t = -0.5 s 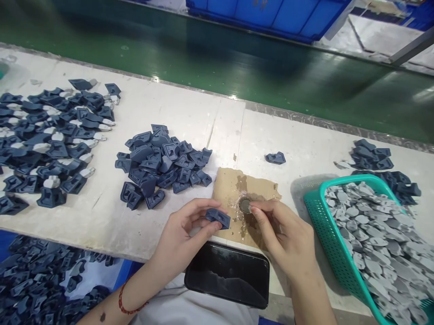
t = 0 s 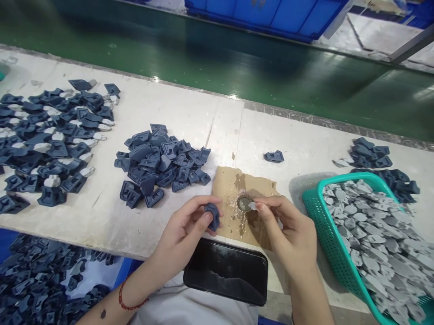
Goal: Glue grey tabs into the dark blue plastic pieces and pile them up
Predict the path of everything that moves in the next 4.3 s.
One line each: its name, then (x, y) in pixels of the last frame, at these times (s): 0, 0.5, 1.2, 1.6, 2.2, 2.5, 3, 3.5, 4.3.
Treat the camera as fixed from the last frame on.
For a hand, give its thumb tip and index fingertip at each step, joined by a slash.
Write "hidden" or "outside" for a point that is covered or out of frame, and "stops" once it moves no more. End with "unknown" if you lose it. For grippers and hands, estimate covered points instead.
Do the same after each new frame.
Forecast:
dark blue plastic piece: (212, 216) (221, 220) (221, 221) (220, 222) (221, 230) (220, 230) (217, 231) (177, 223) (164, 225)
small grey tab: (253, 206) (246, 217) (234, 220) (231, 223) (233, 225) (232, 225) (234, 226) (187, 227) (178, 233)
left hand: (212, 211)/(222, 203) (221, 219)/(230, 224) (224, 220)/(235, 221) (226, 225)/(233, 223) (228, 233)/(230, 239) (228, 232)/(227, 238) (228, 234)/(232, 230) (176, 226)/(188, 218) (168, 158)/(174, 141)
right hand: (257, 205)/(252, 206) (251, 213)/(244, 213) (238, 219)/(231, 220) (235, 221)/(229, 225) (240, 222)/(235, 238) (236, 220)/(234, 237) (256, 224)/(243, 227) (341, 225)/(335, 216) (340, 229)/(330, 226)

